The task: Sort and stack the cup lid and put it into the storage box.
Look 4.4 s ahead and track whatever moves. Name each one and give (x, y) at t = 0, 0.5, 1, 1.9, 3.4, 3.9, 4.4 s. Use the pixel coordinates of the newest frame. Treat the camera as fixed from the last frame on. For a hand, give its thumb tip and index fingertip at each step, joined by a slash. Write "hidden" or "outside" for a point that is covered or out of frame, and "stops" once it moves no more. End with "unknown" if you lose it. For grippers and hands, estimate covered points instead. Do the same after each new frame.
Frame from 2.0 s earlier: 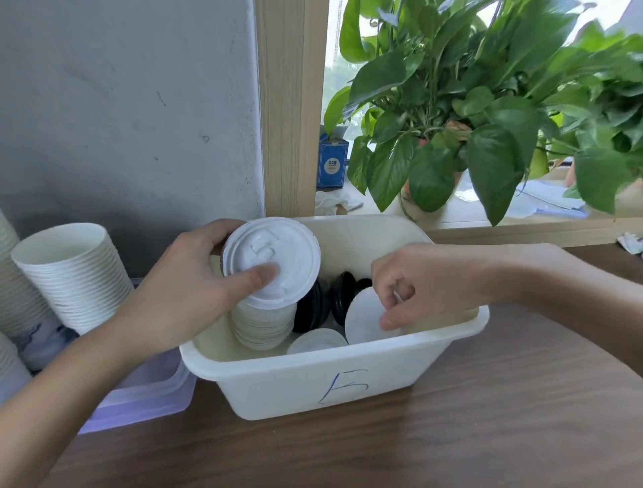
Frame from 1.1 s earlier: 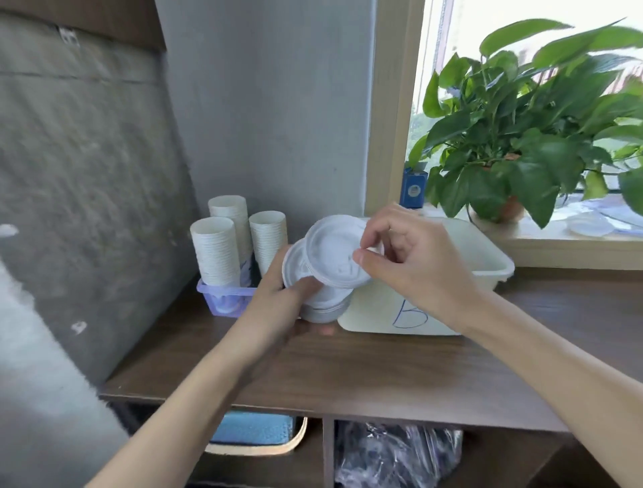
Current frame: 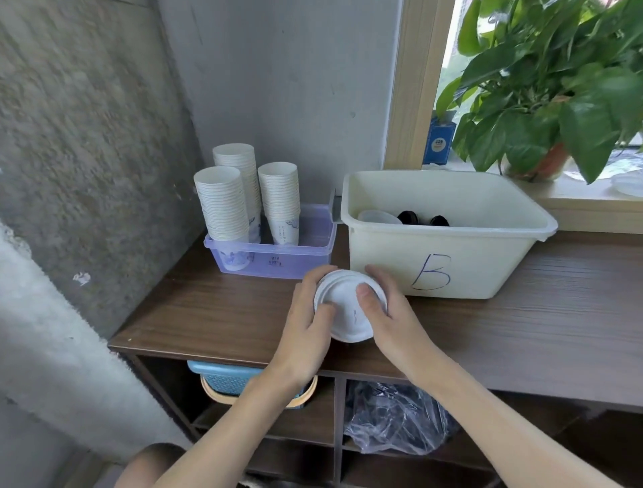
stack of white cup lids: (349, 308) (348, 302) (346, 305) (341, 304) (337, 294) (346, 296) (338, 293)
left hand: (330, 308)/(340, 274) (348, 295)/(335, 272) (346, 298)/(338, 275) (330, 299)/(329, 279) (333, 287)/(323, 267) (339, 290)/(340, 275) (333, 283)/(338, 274)
right hand: (353, 286)/(357, 267) (346, 291)/(349, 277) (345, 297)/(351, 280) (342, 298)/(343, 273) (338, 292)/(345, 267) (347, 295)/(359, 271) (341, 292)/(348, 266)

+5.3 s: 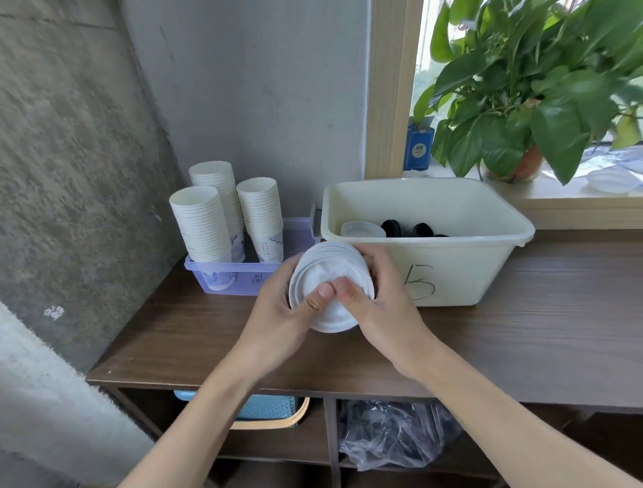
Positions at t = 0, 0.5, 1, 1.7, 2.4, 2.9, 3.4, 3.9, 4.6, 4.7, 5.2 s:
stack of white cup lids: (331, 285) (351, 177) (365, 192) (366, 195) (355, 170) (311, 241) (307, 334) (320, 328) stops
white cup lid: hidden hidden (400, 260) (400, 266) (429, 204) (382, 232) (335, 319) (323, 325) (328, 340) (331, 339) hidden
left hand: (331, 284)/(327, 259) (356, 166)/(355, 152) (370, 185)/(366, 166) (371, 190)/(369, 167) (359, 160)/(355, 145) (319, 232)/(318, 205) (313, 308)/(320, 295) (321, 319)/(322, 295) (316, 329)/(303, 300) (314, 328)/(303, 299) (309, 324)/(303, 306)
right hand: (326, 276)/(339, 250) (411, 176)/(397, 192) (397, 227)/(404, 240) (406, 259)/(419, 249) (438, 187)/(439, 192) (392, 203)/(393, 205) (342, 298)/(344, 300) (331, 304)/(338, 307) (312, 326)/(324, 294) (310, 329)/(322, 292) (305, 328)/(314, 299)

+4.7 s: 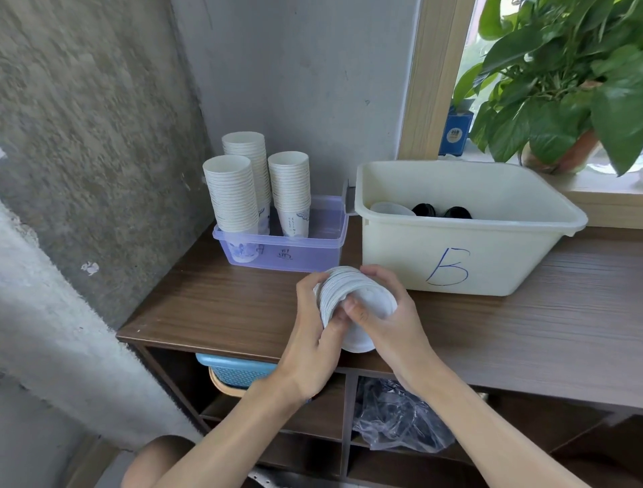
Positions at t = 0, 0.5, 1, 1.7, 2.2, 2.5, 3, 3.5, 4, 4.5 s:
left hand: (345, 304)/(335, 275) (340, 299)/(334, 281) (350, 301)/(345, 267) (334, 287)/(335, 268) (339, 293)/(341, 275) (341, 279)/(326, 260) (323, 265)/(345, 262) (325, 267)/(342, 272) (313, 259)/(344, 264) (303, 270)/(335, 262)
right hand: (340, 305)/(353, 270) (335, 303)/(345, 275) (333, 310)/(345, 274) (342, 291)/(341, 276) (343, 291)/(343, 266) (334, 295)/(350, 261) (333, 303)/(355, 260) (334, 305)/(345, 269) (329, 312)/(345, 262) (337, 279)/(356, 261)

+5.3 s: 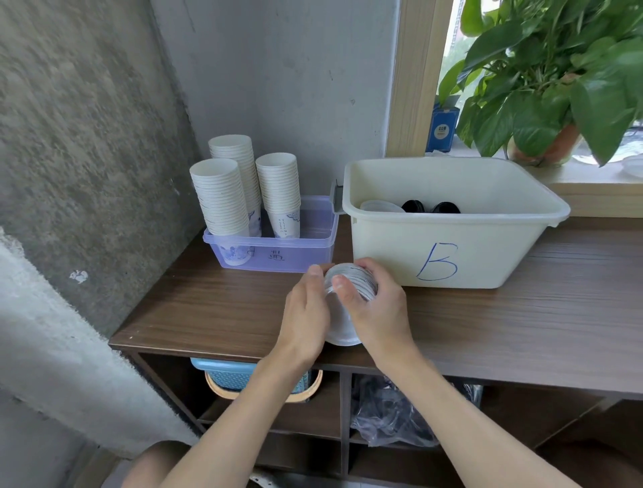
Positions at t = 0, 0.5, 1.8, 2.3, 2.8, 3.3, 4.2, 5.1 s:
stack of white cup lids: (347, 300) (342, 291) (343, 297) (387, 198) (421, 116) (405, 155) (408, 193) (387, 217)
left hand: (315, 265)/(346, 269) (301, 267)/(337, 263) (301, 259)/(337, 286) (385, 191)/(381, 171) (413, 106)/(413, 116) (400, 143)/(402, 153) (375, 169)/(384, 158) (395, 219)/(399, 203)
right hand: (334, 278)/(348, 261) (345, 273)/(351, 255) (346, 266)/(341, 262) (411, 128)/(367, 173) (410, 167)/(435, 40) (408, 186)/(412, 126) (417, 230)/(406, 175) (405, 248)/(382, 213)

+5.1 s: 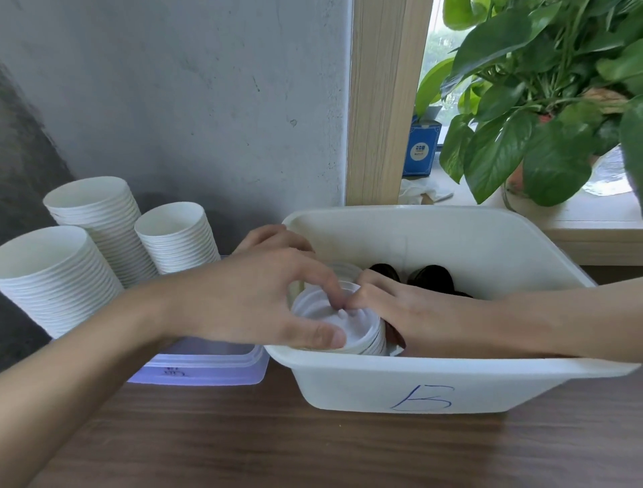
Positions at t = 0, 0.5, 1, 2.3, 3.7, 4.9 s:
stack of white cup lids: (342, 322) (357, 322) (353, 323) (358, 332) (366, 331) (360, 331)
small stack of black cup lids: (383, 275) (383, 275) (383, 275) (383, 275) (411, 298) (458, 258)
left hand: (351, 345)/(360, 302) (365, 345)/(362, 299) (330, 343)/(359, 289) (332, 345)/(359, 297) (360, 323)/(374, 292) (390, 306)/(398, 254)
right hand: (371, 362)/(335, 311) (378, 324)/(364, 294) (376, 322)/(356, 297) (376, 321)/(366, 315) (397, 321)/(389, 284) (449, 287)/(467, 253)

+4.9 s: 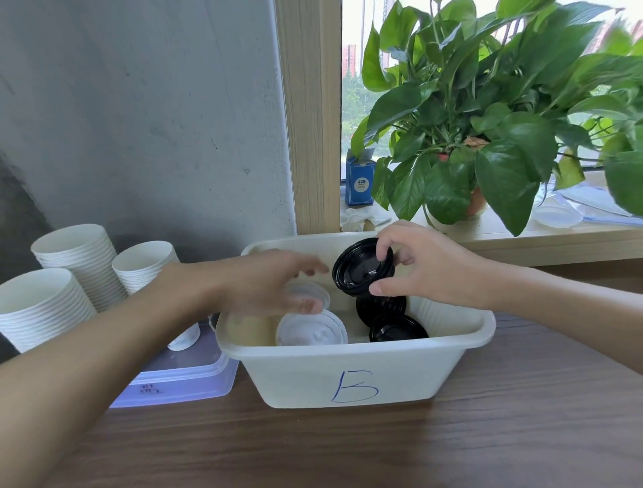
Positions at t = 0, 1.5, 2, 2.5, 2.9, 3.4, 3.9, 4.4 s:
small stack of black cup lids: (363, 267) (294, 266) (237, 289) outside outside outside outside outside
black cup lid: (381, 307) (378, 295) (339, 235) (243, 470) outside outside outside (257, 483)
left hand: (326, 310)/(334, 270) (310, 301)/(295, 243) (262, 341)/(235, 247) outside/(220, 439) (248, 487)/(244, 443) (242, 469)/(250, 448) (247, 469)/(261, 456) (234, 461)/(246, 454)
right hand: (367, 290)/(378, 264) (384, 273)/(384, 276) (372, 206)/(374, 206) (279, 425)/(281, 441) (270, 457)/(269, 437) (262, 466)/(265, 452) (259, 467)/(263, 459) (265, 461)/(267, 452)

